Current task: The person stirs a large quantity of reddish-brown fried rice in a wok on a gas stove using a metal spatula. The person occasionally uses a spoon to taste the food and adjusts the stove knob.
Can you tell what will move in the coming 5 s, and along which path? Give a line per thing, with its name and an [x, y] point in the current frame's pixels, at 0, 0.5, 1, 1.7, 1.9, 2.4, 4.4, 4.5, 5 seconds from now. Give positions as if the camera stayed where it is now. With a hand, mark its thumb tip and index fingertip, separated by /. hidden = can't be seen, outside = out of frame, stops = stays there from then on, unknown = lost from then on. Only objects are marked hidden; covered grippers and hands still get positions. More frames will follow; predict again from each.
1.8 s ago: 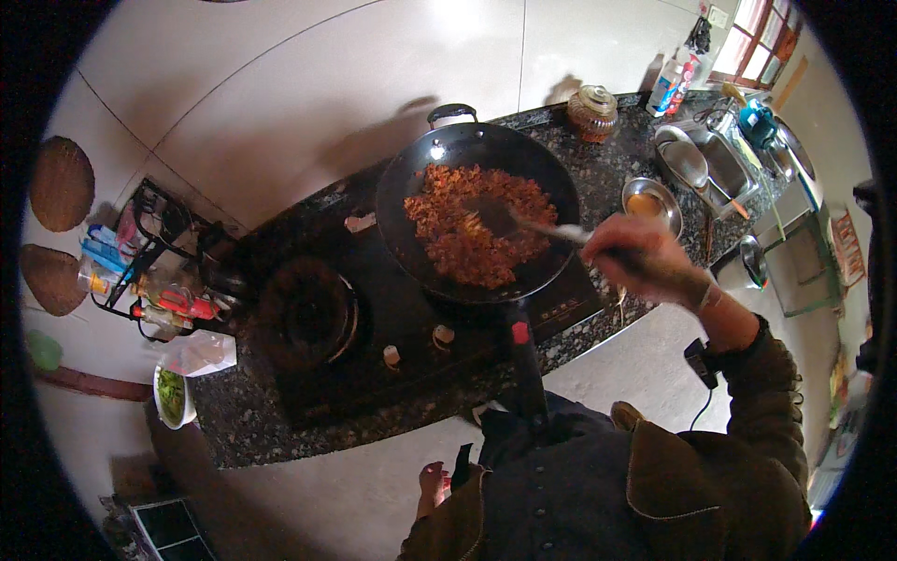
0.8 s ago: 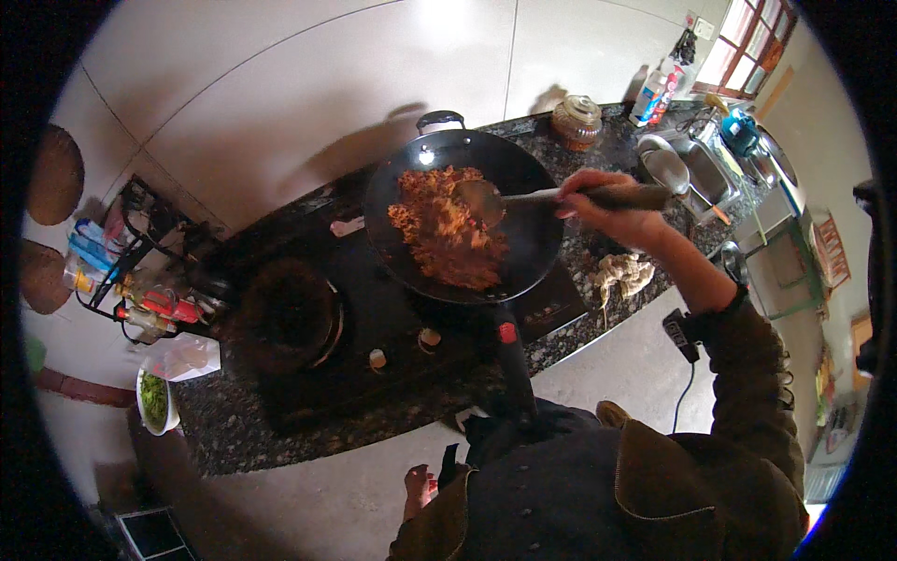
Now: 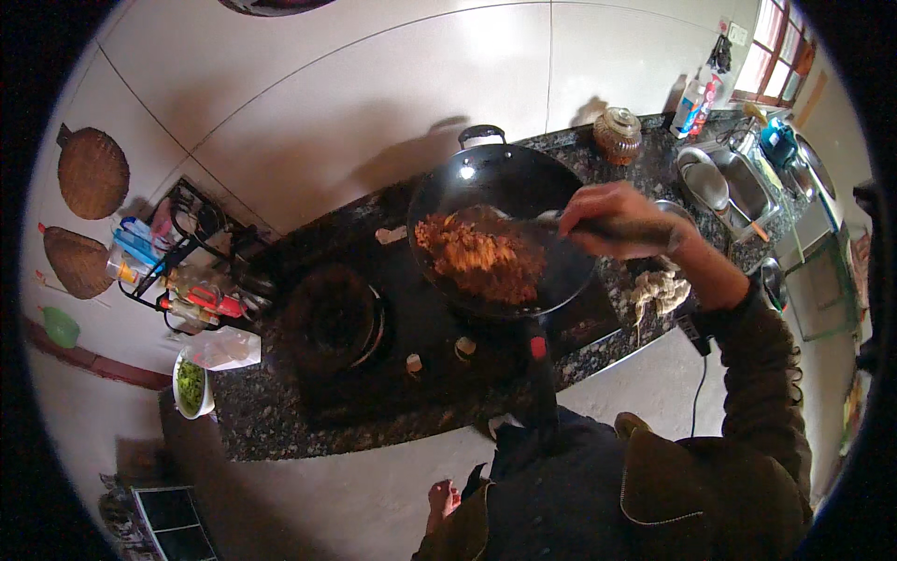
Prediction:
metal spatula with wooden handle: [552, 222] [605, 227] [615, 214] [556, 220] [572, 260] [544, 211] [609, 243] [614, 209] [571, 206]
right hand: [582, 236]/[571, 222] [614, 193]/[606, 209] [650, 179]/[638, 196] [622, 215]/[602, 223] [629, 227]/[612, 242] [620, 200]/[603, 208] [624, 249]/[619, 242] [630, 212]/[625, 202] [594, 195]/[587, 193]

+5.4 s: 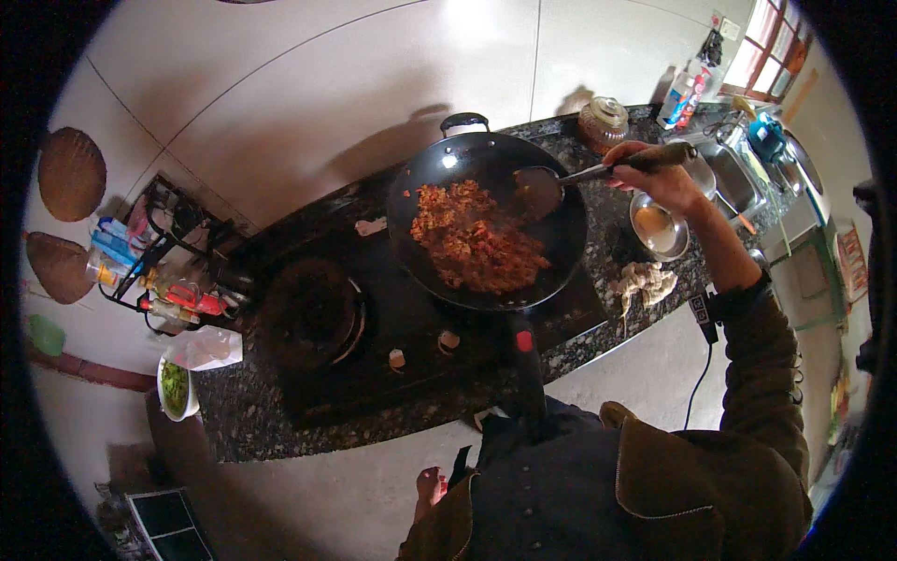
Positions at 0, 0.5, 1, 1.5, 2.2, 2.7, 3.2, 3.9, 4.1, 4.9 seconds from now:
metal spatula with wooden handle: [594, 173] [505, 201] [606, 163] [548, 248] [546, 252] [576, 226] [552, 232] [612, 202] [575, 197] [550, 261]
right hand: [616, 173]/[608, 162] [531, 222]/[523, 216] [620, 130]/[617, 139] [580, 244]/[571, 242] [576, 231]/[569, 236] [614, 207]/[604, 214] [570, 244]/[569, 239] [626, 196]/[623, 193] [593, 199]/[589, 193] [575, 254]/[569, 254]

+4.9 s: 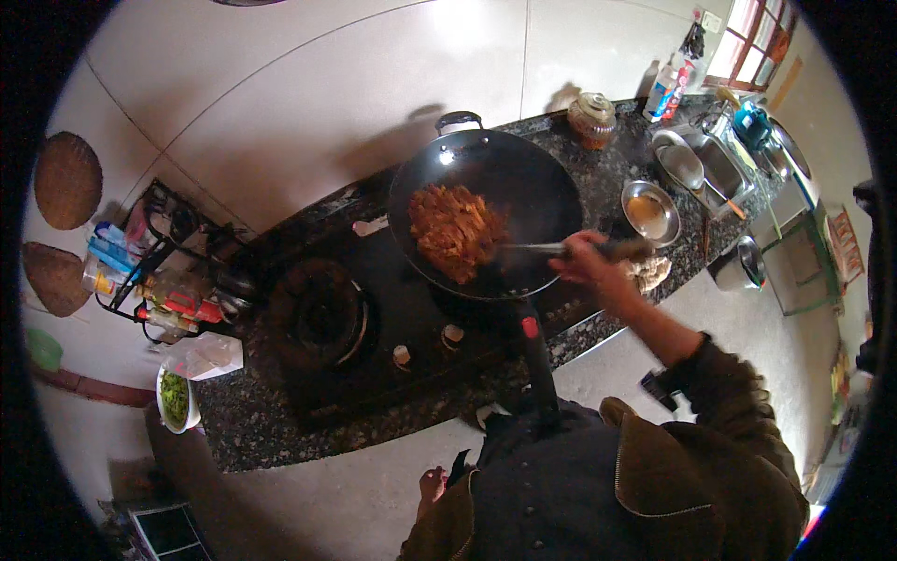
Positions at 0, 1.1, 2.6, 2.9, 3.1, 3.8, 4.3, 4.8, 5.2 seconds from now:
metal spatula with wooden handle: [549, 248] [521, 213] [541, 273] [578, 238] [600, 165] [549, 185] [544, 155] [583, 161] [561, 228]
right hand: [573, 240]/[567, 241] [528, 237]/[529, 229] [581, 315]/[566, 311] [620, 263]/[608, 257] [623, 177]/[620, 167] [573, 189]/[567, 180] [571, 149]/[566, 143] [603, 152]/[597, 143] [583, 214]/[577, 216]

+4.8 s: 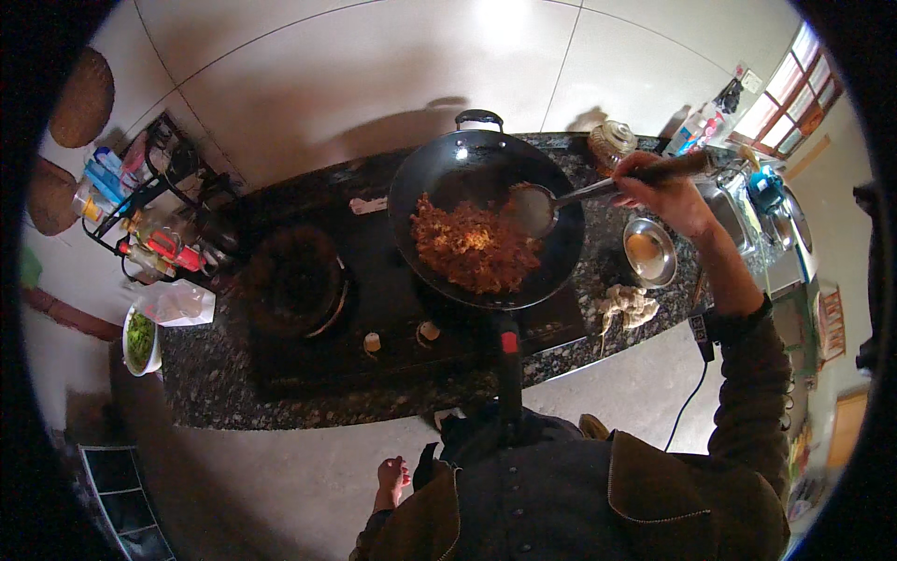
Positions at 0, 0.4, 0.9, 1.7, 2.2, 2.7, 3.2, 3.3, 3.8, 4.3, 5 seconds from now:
metal spatula with wooden handle: [600, 188] [561, 249] [610, 223] [578, 229] [547, 238] [523, 215] [601, 210] [602, 208] [581, 228] [591, 200] [565, 185]
left hand: [402, 457]/[404, 461] [398, 456]/[401, 460] [388, 454]/[393, 459] [389, 457]/[394, 466] [389, 453]/[391, 463] [387, 453]/[391, 458] [383, 451]/[391, 456] [382, 450]/[390, 455] [395, 456]/[396, 464] [398, 461]/[393, 464] [403, 466]/[407, 470]
right hand: [622, 183]/[617, 173] [587, 240]/[580, 240] [648, 199]/[636, 210] [625, 222]/[611, 228] [566, 249]/[564, 243] [532, 235]/[530, 230] [617, 234]/[613, 224] [615, 230]/[613, 221] [597, 244]/[592, 233] [604, 195]/[599, 190] [585, 189]/[580, 183]

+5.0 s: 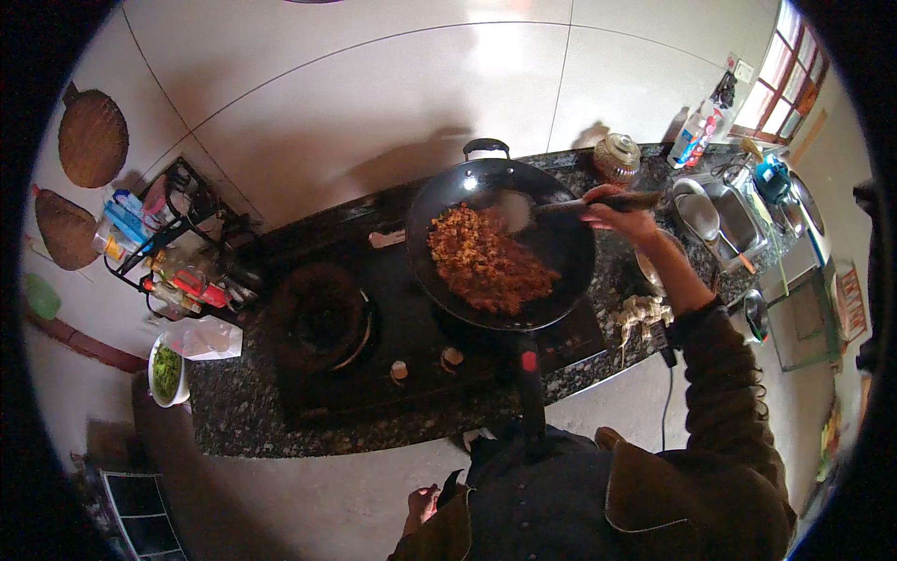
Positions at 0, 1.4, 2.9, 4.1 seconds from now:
metal spatula with wooden handle: [572, 206] [610, 260] [543, 251] [609, 203]
right hand: [591, 207]/[586, 202] [641, 230]/[631, 239] [556, 274]/[552, 268] [622, 202]/[616, 196]

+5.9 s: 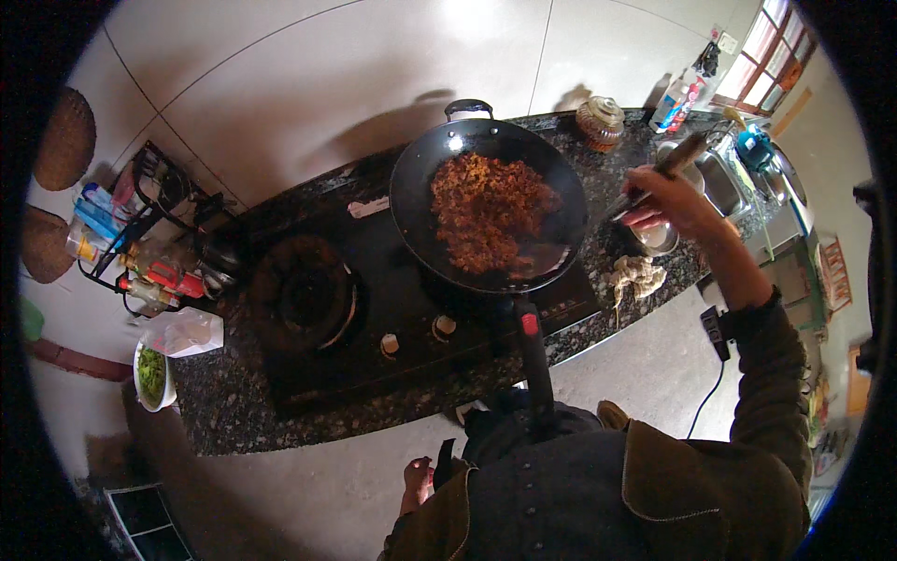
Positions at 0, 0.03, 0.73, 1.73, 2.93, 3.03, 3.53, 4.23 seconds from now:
metal spatula with wooden handle: [617, 213] [604, 215] [620, 221] [619, 184] [542, 234] [556, 219] [625, 220] [528, 184]
right hand: [633, 172]/[626, 189] [626, 179]/[618, 195] [647, 199]/[639, 206] [632, 183]/[625, 177] [572, 233]/[563, 231] [598, 216]/[584, 217] [643, 196]/[636, 203] [541, 212]/[538, 206]

